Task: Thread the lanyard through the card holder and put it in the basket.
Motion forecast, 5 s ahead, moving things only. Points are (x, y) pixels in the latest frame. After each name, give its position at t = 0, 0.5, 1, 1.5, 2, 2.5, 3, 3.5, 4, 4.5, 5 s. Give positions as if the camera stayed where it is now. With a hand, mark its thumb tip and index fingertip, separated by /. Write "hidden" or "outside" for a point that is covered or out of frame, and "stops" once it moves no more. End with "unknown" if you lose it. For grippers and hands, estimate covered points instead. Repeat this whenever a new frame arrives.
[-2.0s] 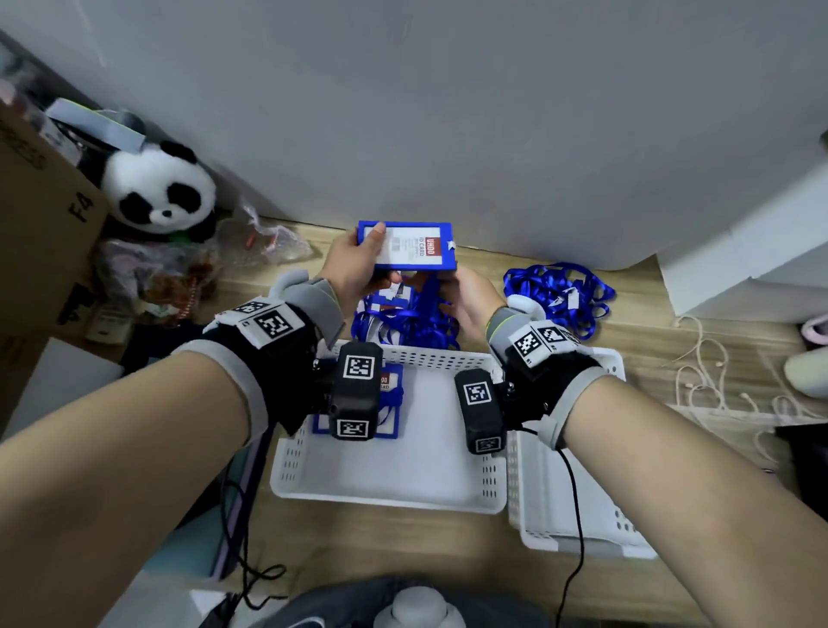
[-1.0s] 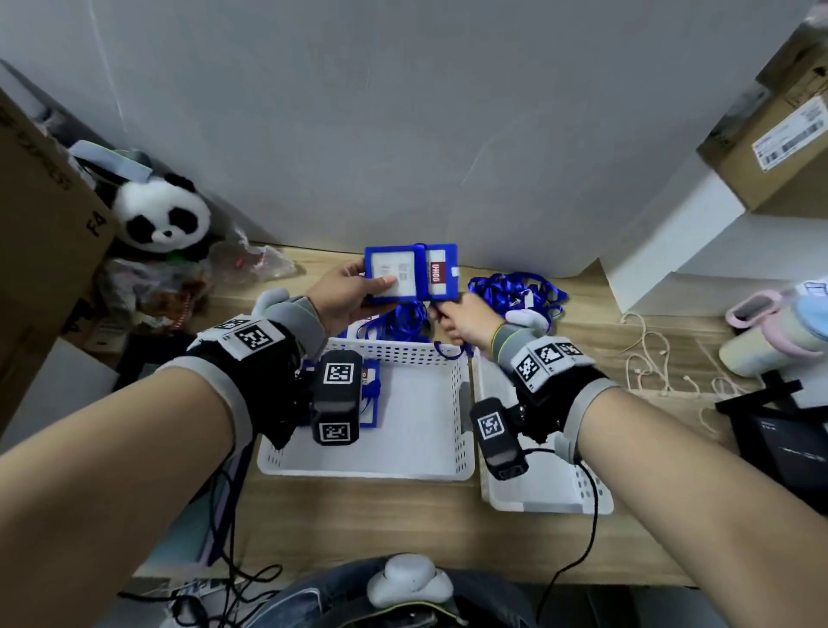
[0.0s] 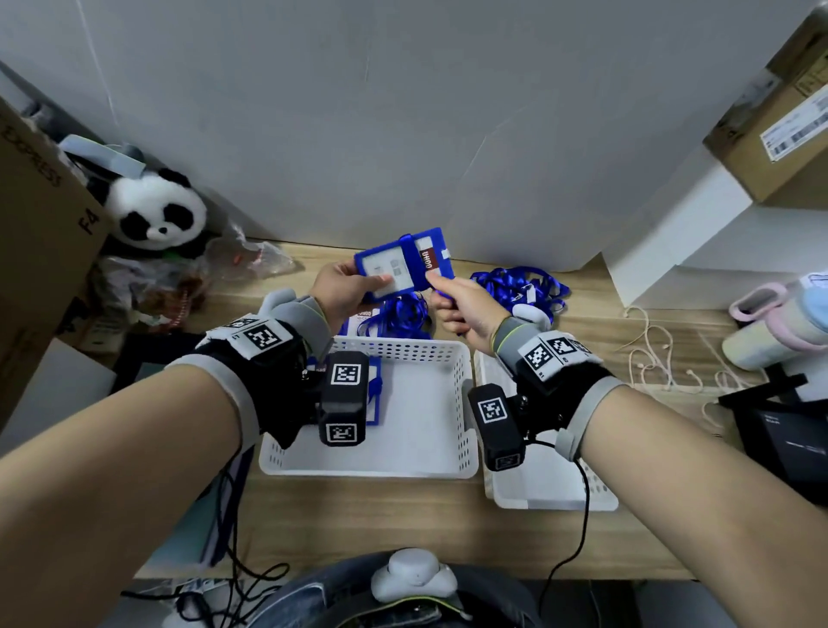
blue card holder with lanyard: (404, 263) (402, 288) (402, 294) (397, 291) (402, 301) (389, 309) (391, 305) (391, 365) (404, 394) stops
left hand: (391, 282)/(388, 274) (403, 292)/(398, 285) (404, 295)/(400, 281) (407, 296)/(405, 287) (403, 307)/(408, 300) (388, 319)/(400, 311) (381, 316)/(375, 292) (360, 371)/(370, 357) (343, 369)/(352, 369) (365, 346)/(371, 354) (345, 311)/(350, 318)
right hand: (428, 275)/(439, 292) (425, 276)/(438, 302) (413, 275)/(412, 284) (409, 286)/(404, 274) (409, 297)/(404, 296) (399, 322)/(391, 308) (407, 304)/(421, 320) (410, 353)/(409, 356) (415, 374)/(423, 370) (414, 356)/(411, 367) (391, 303)/(380, 304)

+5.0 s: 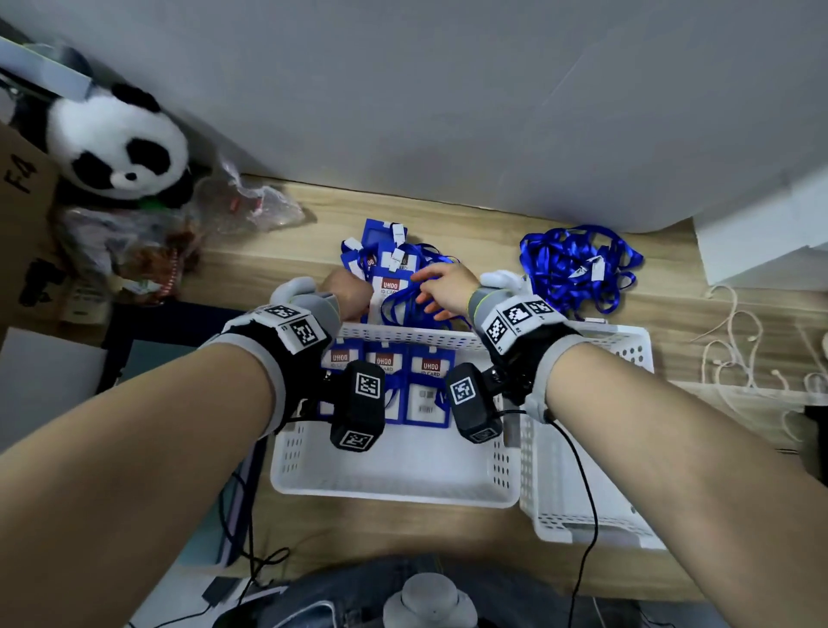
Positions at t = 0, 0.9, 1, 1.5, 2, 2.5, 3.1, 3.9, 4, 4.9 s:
blue card holder with lanyard: (389, 297) (405, 246) (415, 239) (388, 271) (419, 249) (446, 307) (428, 245) (427, 275) (425, 277) (422, 280)
left hand: (367, 290)/(373, 298) (391, 235)/(391, 236) (401, 244)/(392, 236) (392, 259)/(390, 248) (401, 242)/(394, 239) (434, 299)/(439, 292) (414, 248)/(410, 247) (420, 309)/(414, 274) (419, 311)/(412, 275) (420, 315)/(424, 289)
right hand: (425, 283)/(410, 281) (421, 264)/(407, 245) (430, 257)/(414, 256) (425, 255)/(428, 292) (433, 303)/(447, 339) (456, 241)/(473, 283) (463, 277)/(468, 295) (479, 279)/(464, 256) (475, 280)/(462, 258) (440, 290)/(433, 285)

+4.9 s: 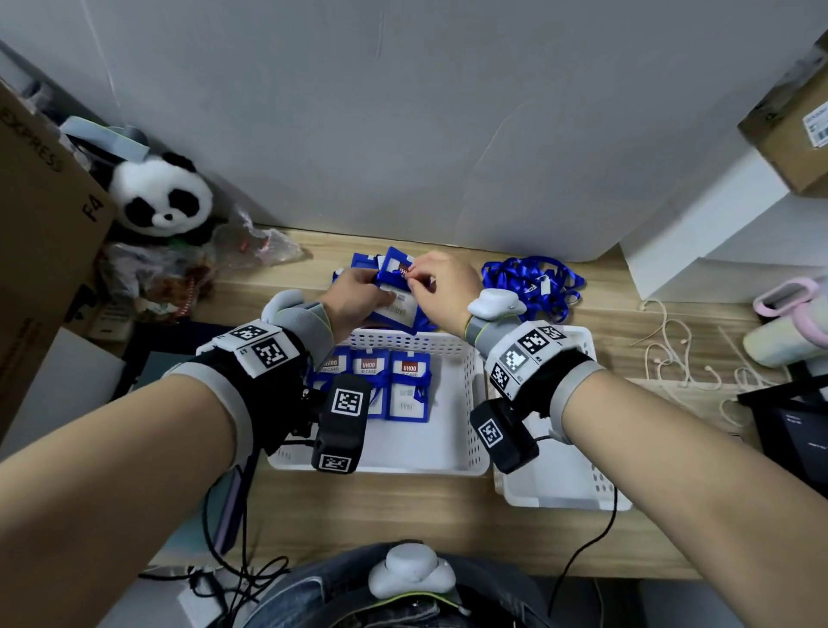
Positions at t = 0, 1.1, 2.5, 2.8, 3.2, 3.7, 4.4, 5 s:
blue card holder with lanyard: (399, 289) (382, 305) (443, 390) stops
blue card holder with lanyard: (380, 306) (380, 306) (380, 306) (380, 306) (380, 306) (380, 297) (407, 256) (402, 282)
left hand: (394, 297)/(397, 281) (374, 310)/(367, 293) (432, 394)/(428, 393) (432, 384)/(425, 385) (386, 287)/(389, 296) (374, 309)/(370, 308) (380, 243)/(385, 252) (387, 260)/(387, 260)
right hand: (409, 282)/(404, 281) (405, 314)/(410, 313) (476, 337)/(475, 346) (461, 326)/(459, 332) (420, 296)/(412, 306) (391, 307)/(396, 317) (409, 277)/(410, 269) (426, 232)/(429, 254)

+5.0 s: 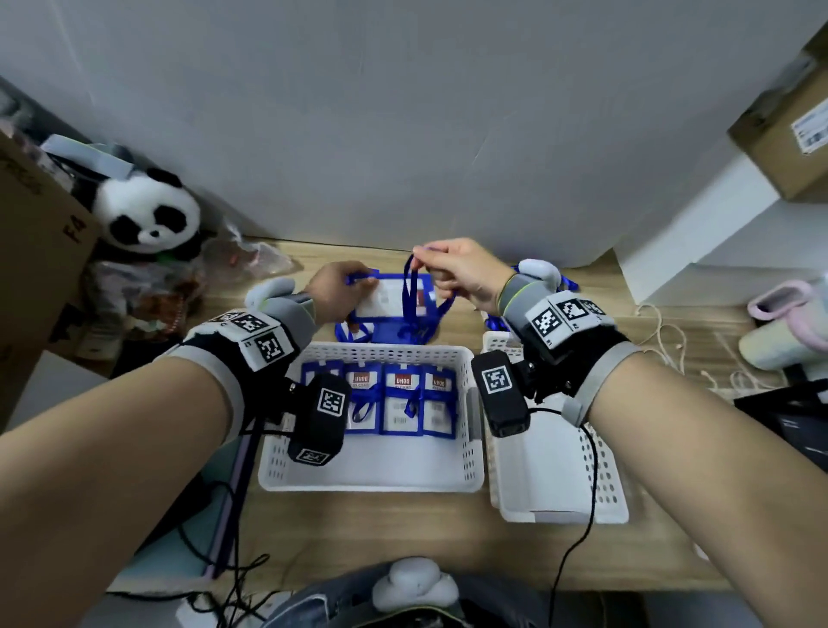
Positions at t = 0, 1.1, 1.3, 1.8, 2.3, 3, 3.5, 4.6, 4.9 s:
blue card holder with lanyard: (392, 297) (409, 317) (416, 306) (388, 279) (388, 320) (400, 330) (394, 335) (362, 333) (358, 351)
left hand: (376, 275)/(376, 274) (394, 291)/(398, 289) (395, 290)/(406, 291) (363, 278)/(362, 278) (394, 311)/(382, 303) (404, 317)/(404, 313) (399, 325)/(406, 322) (352, 322)/(348, 304) (351, 345)/(352, 323)
right hand: (415, 247)/(417, 269) (425, 260)/(437, 284) (442, 282)/(452, 291) (415, 283)/(408, 313) (422, 306)/(429, 330) (413, 299)/(403, 297) (406, 317)/(397, 313) (402, 350)/(395, 349) (389, 331)/(388, 342)

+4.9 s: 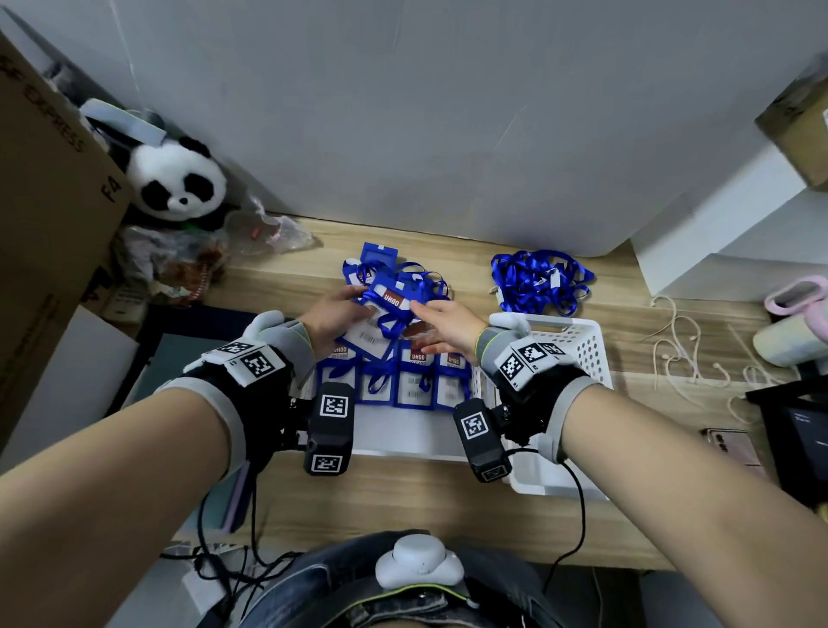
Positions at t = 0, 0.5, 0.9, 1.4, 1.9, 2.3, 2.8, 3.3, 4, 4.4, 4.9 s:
blue card holder with lanyard: (378, 321) (348, 404) (332, 417) (330, 425) stops
blue card holder with lanyard: (409, 297) (409, 297) (409, 297) (409, 297) (409, 297) (406, 294) (396, 267) (412, 248) (438, 278) (409, 247) (436, 277)
left hand: (372, 314)/(373, 294) (335, 330)/(346, 320) (334, 331)/(343, 322) (339, 303)/(352, 297) (390, 282)/(392, 287) (389, 295)/(394, 292) (399, 260)/(390, 268) (392, 240)/(391, 240) (422, 256)/(423, 251) (387, 240)/(385, 232) (415, 266)/(422, 262)
right hand: (409, 303)/(407, 315) (374, 367)/(364, 371) (346, 386)/(354, 392) (362, 346)/(368, 362) (426, 294)/(427, 286) (412, 290)/(418, 288) (442, 227)/(447, 247) (442, 277)/(435, 295) (444, 230)/(463, 247) (427, 267)/(439, 293) (448, 272)/(471, 269)

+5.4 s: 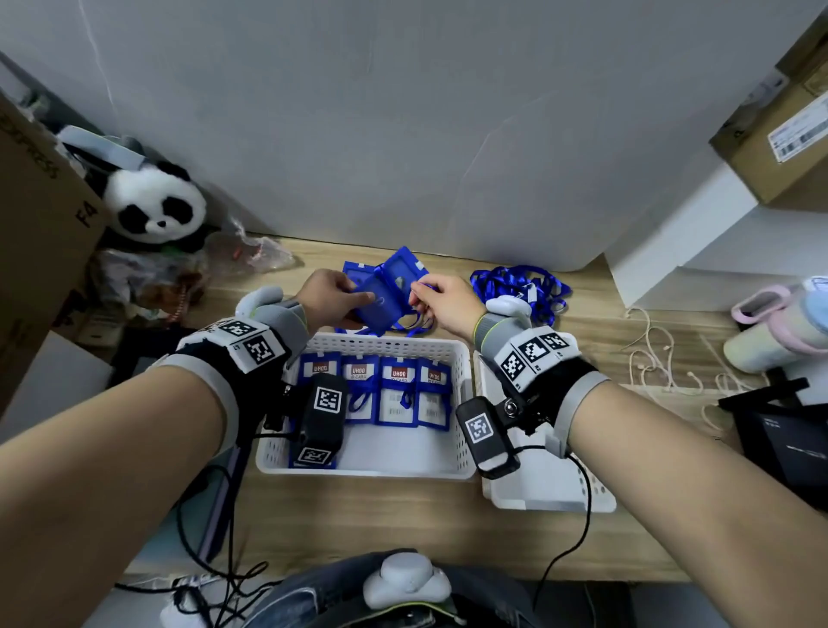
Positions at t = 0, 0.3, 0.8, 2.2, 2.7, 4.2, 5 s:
blue card holder with lanyard: (391, 287) (393, 300) (398, 299) (373, 308) (375, 342) (355, 432) (355, 432)
left hand: (373, 297)/(359, 294) (388, 314)/(386, 284) (397, 312)/(400, 292) (363, 322)/(361, 299) (364, 363)/(369, 342) (310, 308)/(326, 306) (343, 301)/(343, 297)
right hand: (414, 286)/(412, 304) (408, 281)/(408, 296) (405, 299)/(402, 291) (408, 325)/(409, 327) (398, 332)/(401, 335) (393, 316)/(390, 321) (367, 310)/(367, 313)

